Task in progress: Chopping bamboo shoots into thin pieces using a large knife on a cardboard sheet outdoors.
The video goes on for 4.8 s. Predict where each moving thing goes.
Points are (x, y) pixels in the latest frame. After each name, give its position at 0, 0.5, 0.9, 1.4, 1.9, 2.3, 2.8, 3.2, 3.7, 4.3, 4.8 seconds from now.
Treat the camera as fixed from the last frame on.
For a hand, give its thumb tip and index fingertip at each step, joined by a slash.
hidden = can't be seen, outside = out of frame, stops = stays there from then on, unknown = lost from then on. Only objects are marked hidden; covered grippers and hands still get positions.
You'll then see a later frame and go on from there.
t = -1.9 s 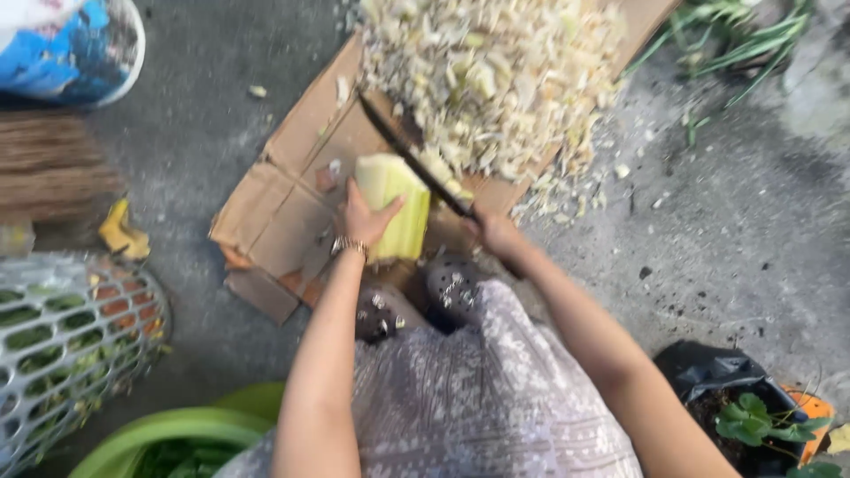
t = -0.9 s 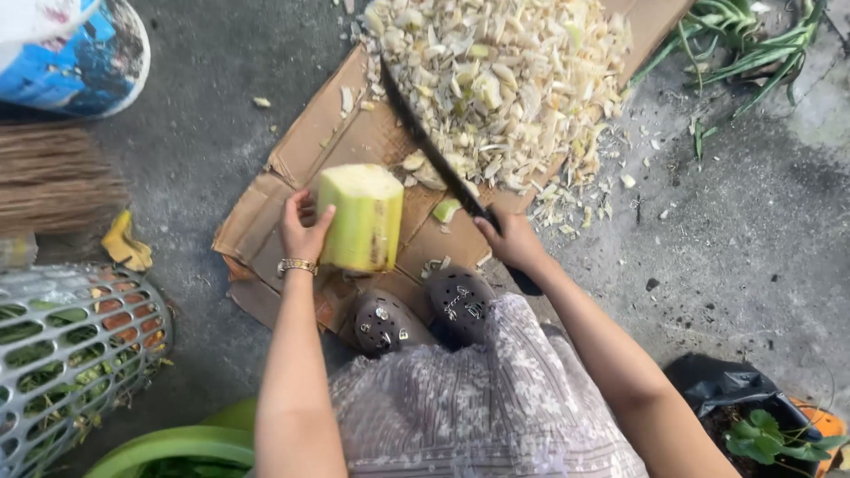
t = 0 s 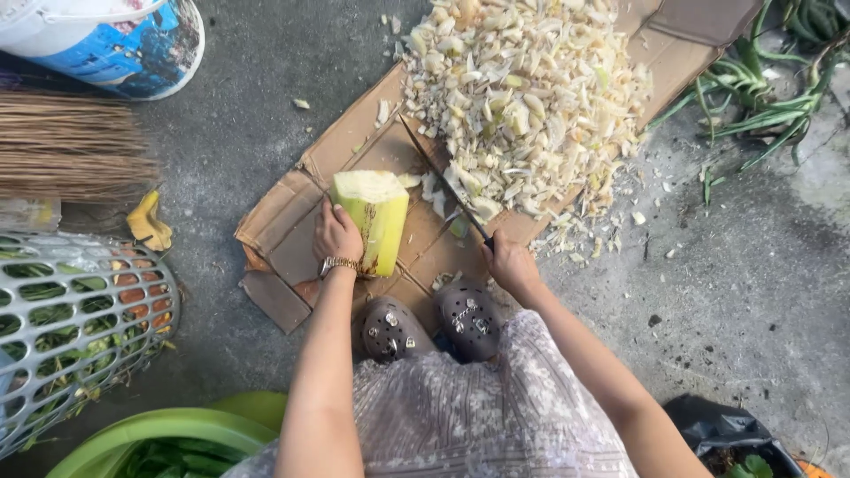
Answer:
large black knife: (452, 190) (439, 190) (476, 170) (466, 153) (482, 160) (474, 153) (474, 140) (473, 155) (458, 165) (442, 193) (481, 195)
right hand: (481, 246)/(497, 245) (465, 226)/(479, 227) (509, 239)/(525, 233) (496, 228)/(511, 231) (508, 234)/(522, 228) (498, 213)/(517, 214) (489, 189)/(497, 197) (494, 227)/(501, 229) (487, 237)/(503, 229) (473, 237)/(489, 234) (504, 244)/(519, 243)

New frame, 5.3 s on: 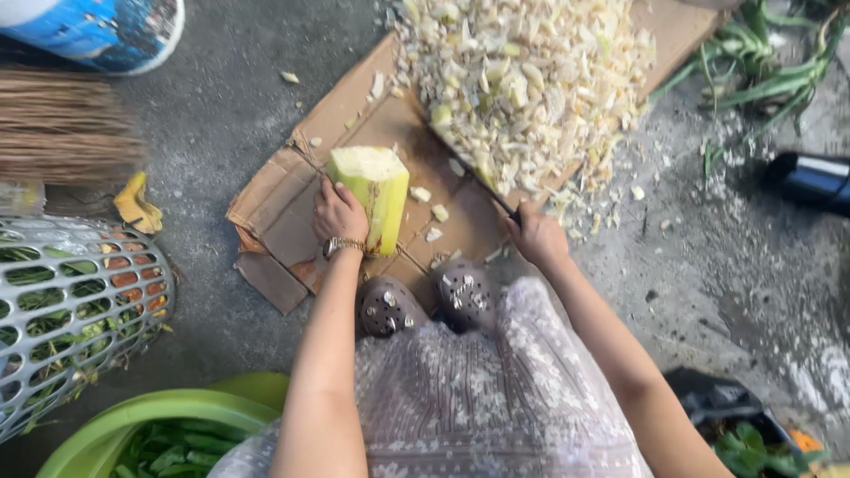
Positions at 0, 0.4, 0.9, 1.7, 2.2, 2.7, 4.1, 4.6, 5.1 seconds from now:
large black knife: (475, 175) (443, 119) (464, 139) (489, 197) (483, 181) (499, 205) (496, 162) (504, 170) (510, 118)
pale green bamboo shoot chunk: (371, 198) (371, 201) (372, 196) (445, 196) (452, 198) (446, 202) (442, 200) (451, 178) (444, 190)
left hand: (339, 182)/(323, 173) (340, 186)/(324, 177) (342, 181)/(320, 168) (452, 211)/(402, 184) (473, 210)/(410, 174) (474, 208)/(410, 176) (460, 200)/(399, 172) (465, 195)/(405, 160) (462, 194)/(400, 161)
right hand: (506, 220)/(524, 214) (474, 186)/(491, 182) (483, 186)/(500, 185) (526, 268)/(546, 257) (486, 207)/(504, 200) (517, 243)/(537, 237) (522, 215)/(538, 214) (520, 220)/(532, 207) (525, 198)/(544, 189)

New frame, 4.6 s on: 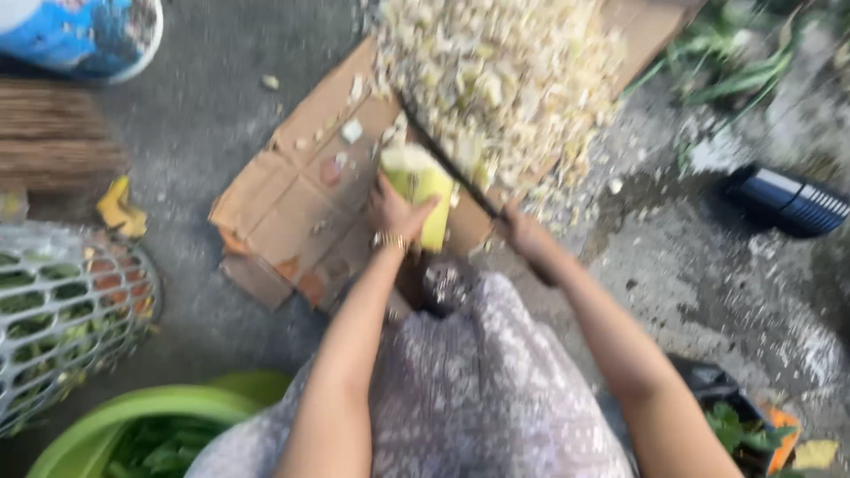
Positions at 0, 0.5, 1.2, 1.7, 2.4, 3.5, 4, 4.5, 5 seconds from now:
large black knife: (467, 186) (462, 136) (444, 183) (436, 189) (434, 164) (418, 176) (437, 204) (437, 204) (431, 206)
pale green bamboo shoot chunk: (417, 197) (411, 209) (396, 217) (383, 219) (361, 217) stops
left hand: (432, 212)/(370, 183) (428, 212)/(365, 184) (399, 217)/(363, 190) (383, 216)/(351, 192) (396, 226)/(331, 198) (398, 222)/(331, 195) (397, 226)/(328, 192) (392, 227)/(327, 196) (396, 228)/(330, 201)
right hand: (489, 233)/(499, 219) (487, 212)/(505, 202) (470, 222)/(489, 217) (460, 226)/(480, 220) (466, 225)/(486, 221) (450, 215)/(467, 210) (650, 241)/(687, 194) (822, 364)/(842, 320) (479, 246)/(475, 215)

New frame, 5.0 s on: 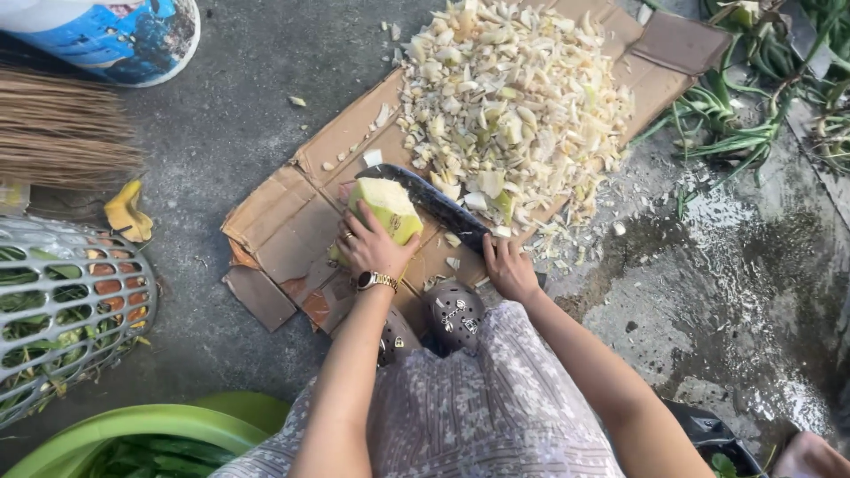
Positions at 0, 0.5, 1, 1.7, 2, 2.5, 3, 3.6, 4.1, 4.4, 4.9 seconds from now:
large black knife: (449, 216) (468, 174) (456, 171) (437, 189) (429, 175) (522, 201) (464, 164) (456, 198) (455, 196) (457, 176) (459, 174)
right hand: (492, 261)/(490, 230) (497, 247)/(514, 243) (494, 237)/(505, 241) (471, 236)/(486, 240) (464, 233)/(480, 234) (531, 259)/(538, 266) (494, 239)/(497, 234) (482, 238)/(498, 243) (476, 234)/(492, 239) (489, 232)/(502, 243) (488, 247)/(510, 244)

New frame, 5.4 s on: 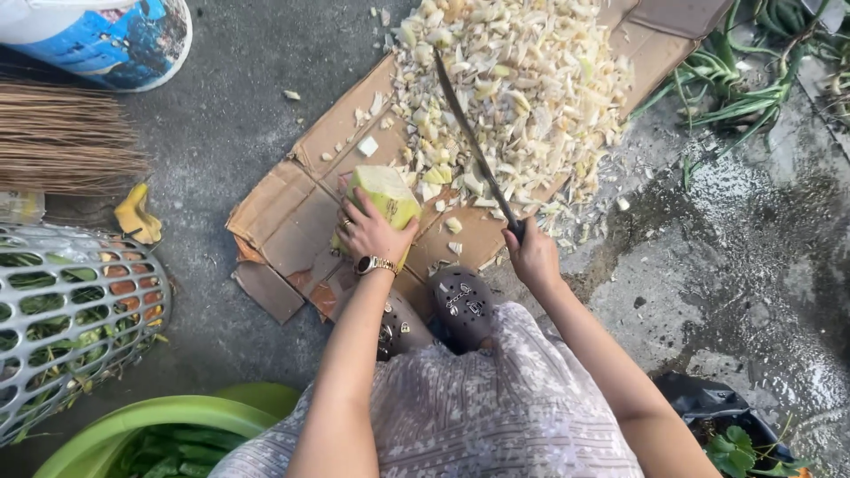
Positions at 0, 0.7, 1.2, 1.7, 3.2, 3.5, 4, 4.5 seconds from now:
large black knife: (483, 162) (477, 184) (418, 207) (446, 175) (467, 125) (471, 163) (476, 171) (450, 210)
pale green bamboo shoot chunk: (380, 211) (368, 216) (356, 224) (363, 227) (380, 217) (381, 219) (429, 216) (426, 212)
left hand: (412, 219)/(352, 186) (380, 217)/(324, 181) (367, 231)/(311, 196) (373, 230)/(318, 198) (396, 223)/(339, 183) (399, 224)/(345, 186) (434, 210)/(379, 185) (424, 209)/(387, 193)
right hand: (503, 231)/(523, 232) (498, 221)/(509, 228) (456, 243)/(473, 245) (471, 234)/(486, 237) (490, 205)/(510, 204) (493, 215)/(511, 216) (498, 219)/(517, 221) (498, 274)/(512, 251)

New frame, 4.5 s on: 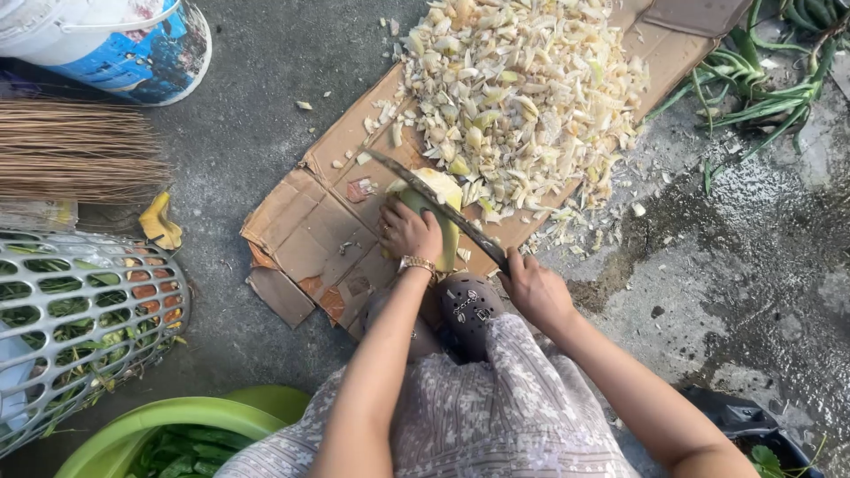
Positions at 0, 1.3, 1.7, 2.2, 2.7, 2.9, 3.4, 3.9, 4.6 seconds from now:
large black knife: (449, 212) (451, 187) (455, 212) (441, 193) (423, 170) (423, 180) (438, 214) (415, 172) (441, 180)
pale green bamboo shoot chunk: (428, 215) (419, 220) (413, 225) (395, 219) (404, 213) (399, 218) (404, 225) (402, 223) (406, 232)
left hand: (426, 212)/(389, 198) (441, 223)/(379, 189) (432, 224)/(371, 190) (401, 218)/(345, 192) (409, 212)/(367, 187) (402, 213)/(356, 187) (428, 228)/(373, 197) (437, 237)/(370, 195) (427, 235)/(359, 194)
right hand: (500, 276)/(514, 252) (472, 222)/(475, 227) (484, 273)/(501, 263) (467, 230)/(474, 235) (452, 220)/(467, 212) (450, 222)/(463, 207) (462, 249)/(468, 219) (444, 241)/(462, 210) (482, 248)/(483, 214)

